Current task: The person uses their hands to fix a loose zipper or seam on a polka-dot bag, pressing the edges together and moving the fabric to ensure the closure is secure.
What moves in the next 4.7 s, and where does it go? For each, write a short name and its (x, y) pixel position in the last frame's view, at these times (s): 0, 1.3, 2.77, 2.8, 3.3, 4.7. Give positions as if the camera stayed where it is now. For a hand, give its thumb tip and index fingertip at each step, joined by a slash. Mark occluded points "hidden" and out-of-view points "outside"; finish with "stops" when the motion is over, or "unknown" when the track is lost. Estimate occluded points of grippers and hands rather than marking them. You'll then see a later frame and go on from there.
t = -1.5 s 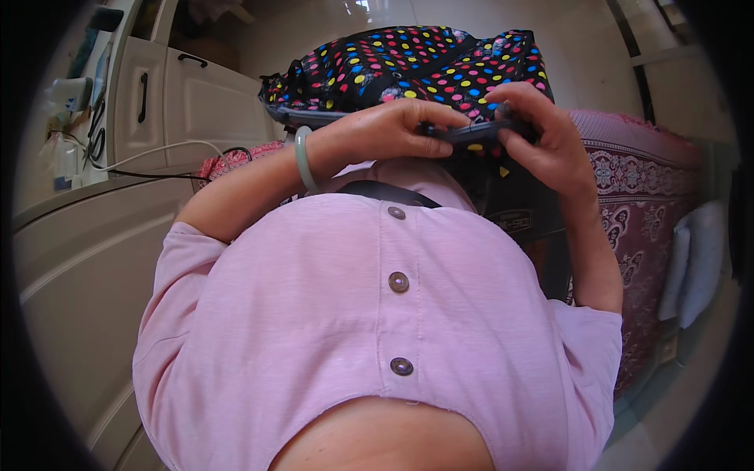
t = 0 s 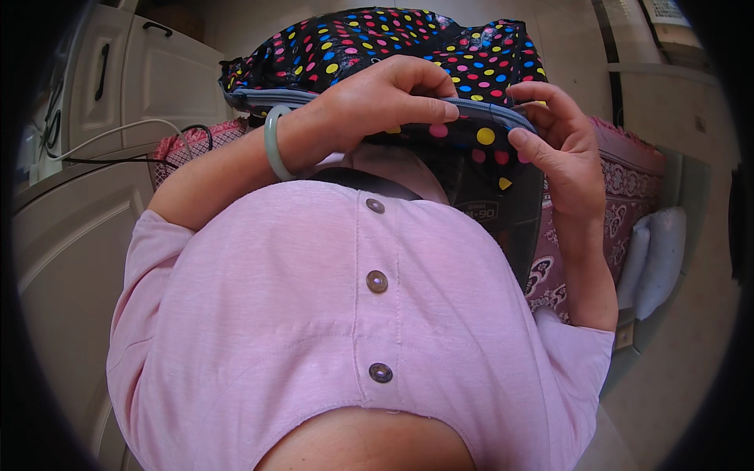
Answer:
black polka-dot zipper bag: (389, 61) (367, 63) (374, 64) (375, 63) (415, 55) (380, 61)
sewing needle with black thread: hidden hidden (618, 101) (617, 107) (697, 149) (490, 115)
left hand: (458, 116)/(452, 114) (452, 125)/(465, 107) (455, 122)/(453, 111) (455, 121)/(453, 109) (446, 114)/(443, 110) (453, 123)/(463, 114)
right hand: (513, 130)/(511, 91) (501, 119)/(499, 72) (641, 99)/(632, 72) (651, 112)/(643, 83) (718, 162)/(718, 146) (515, 134)/(509, 118)

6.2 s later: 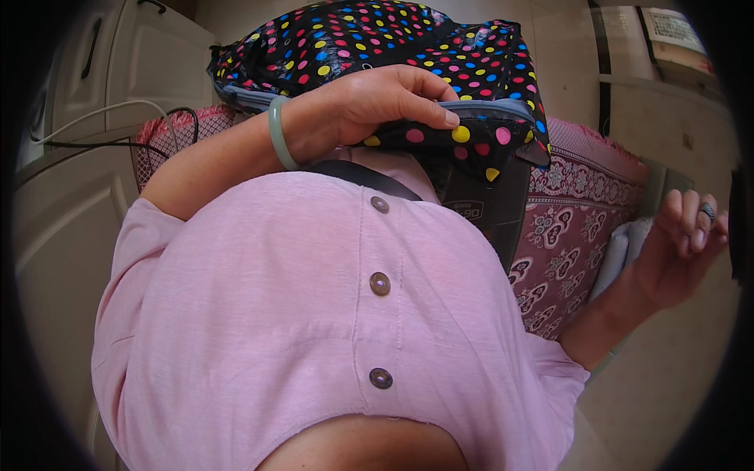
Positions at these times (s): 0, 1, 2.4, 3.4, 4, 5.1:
black polka-dot zipper bag: (383, 59) (377, 61) (378, 65) (379, 68) (374, 71) (371, 71)
sewing needle with black thread: (714, 224) (478, 129) (480, 138) (476, 144) (462, 140) hidden
right hand: (710, 230)/(718, 215) (503, 146)/(493, 126) (506, 148)/(497, 139) (493, 150)/(490, 144) (480, 143)/(482, 141) (470, 133)/(474, 129)

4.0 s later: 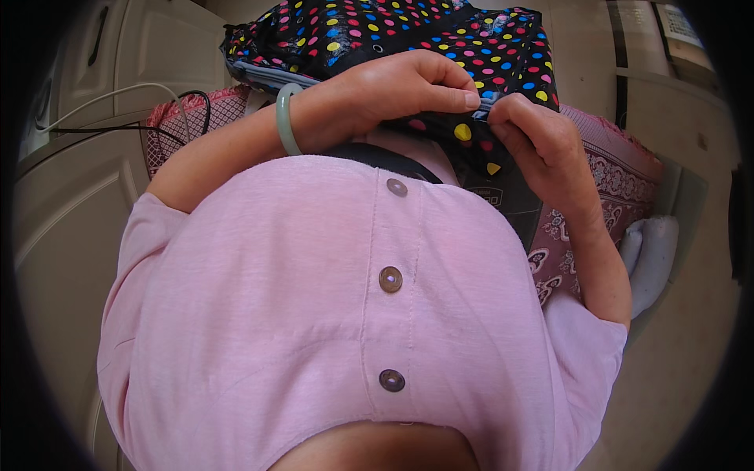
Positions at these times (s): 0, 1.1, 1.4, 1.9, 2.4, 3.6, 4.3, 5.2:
black polka-dot zipper bag: (392, 47) (389, 46) (389, 42) (369, 33) (344, 40) (383, 25) stops
sewing needle with black thread: (484, 120) hidden hidden hidden hidden hidden (546, 105) (499, 86)
left hand: (477, 105)/(475, 104) (472, 117)/(478, 105) (474, 109)/(477, 103) (476, 105)/(478, 103) (483, 101)/(487, 101) (477, 81)/(487, 72) stops
right hand: (502, 124)/(505, 122) (492, 113)/(497, 109) (484, 118)/(498, 106) (486, 102)/(486, 85) (486, 109)/(471, 95) unknown

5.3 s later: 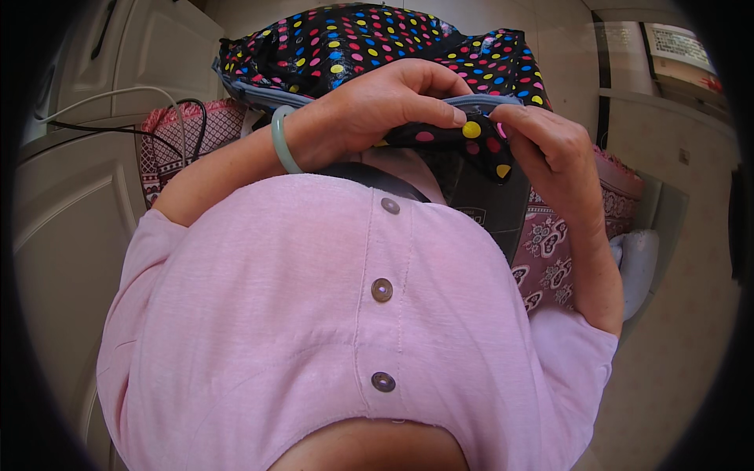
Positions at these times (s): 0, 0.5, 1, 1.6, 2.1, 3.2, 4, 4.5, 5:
black polka-dot zipper bag: (383, 59) (377, 61) (375, 65) (391, 70) (435, 68) (544, 238) (495, 202) (484, 195) (476, 188)
sewing needle with black thread: (487, 117) (483, 121) (491, 142) hidden hidden hidden hidden hidden hidden
left hand: (467, 119)/(478, 107) (462, 128)/(475, 118) (465, 131)/(462, 131) (439, 140)/(441, 134) (416, 158)/(423, 137) (494, 307)/(510, 302) (461, 256)/(466, 267) (443, 231)/(454, 226) (446, 233)/(454, 244)
right hand: (512, 133)/(501, 113) (506, 128)/(496, 115) (516, 152)/(501, 138) (478, 170)/(478, 160) (453, 180)/(456, 174) (497, 315)/(503, 314) (469, 281)/(473, 279) (446, 267)/(450, 264) (431, 259)/(435, 257)

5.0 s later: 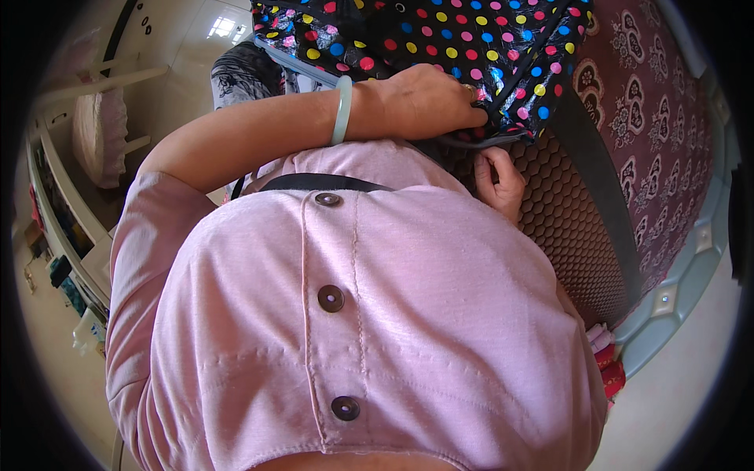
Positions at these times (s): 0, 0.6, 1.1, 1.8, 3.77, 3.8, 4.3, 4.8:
black polka-dot zipper bag: (430, 47) (427, 45) (438, 29) (442, 24) outside outside (233, 7) (225, 20)
sewing needle with black thread: hidden hidden hidden hidden outside outside outside (442, 0)
left hand: (456, 120)/(481, 119) (466, 103)/(476, 96) (478, 88)/(486, 86) (427, 88)/(428, 63) outside outside (402, 11)/outside (401, 23)/(454, 5)
right hand: (478, 157)/(479, 151) (467, 150)/(468, 146) (477, 139)/(478, 135) (484, 118)/(486, 112) (570, 16)/outside (569, 17)/outside (536, 10)/outside (485, 1)/outside

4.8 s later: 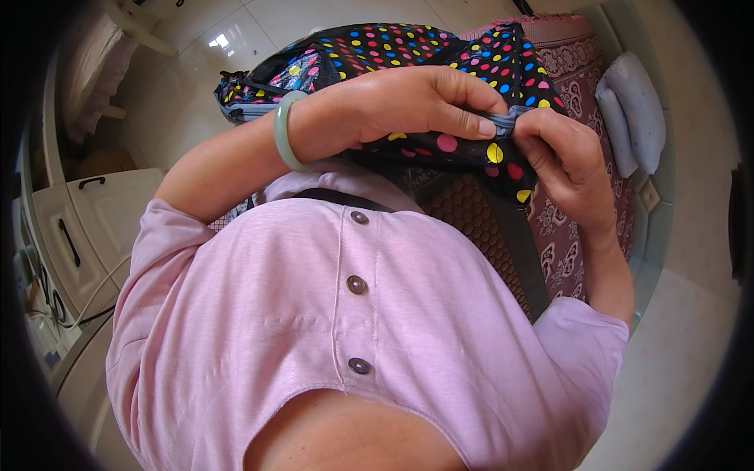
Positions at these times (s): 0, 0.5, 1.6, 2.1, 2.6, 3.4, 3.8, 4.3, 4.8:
black polka-dot zipper bag: (395, 71) (396, 69) (378, 67) (386, 63) (384, 59) (382, 57) (380, 56) (380, 60) (382, 62)
sewing needle with black thread: (510, 136) (507, 137) hidden hidden (532, 101) (515, 93) (509, 92) (502, 106) (497, 110)
left hand: (495, 139)/(505, 135) (496, 135)/(503, 135) (493, 114)/(509, 107) (501, 94)/(500, 101) (493, 97)/(496, 89) (487, 95)/(494, 91) (486, 97)/(493, 87) (483, 110)/(487, 102) (483, 118)/(484, 114)
right hand: (521, 140)/(523, 132) (505, 148)/(521, 119) (502, 124)/(490, 119) unknown

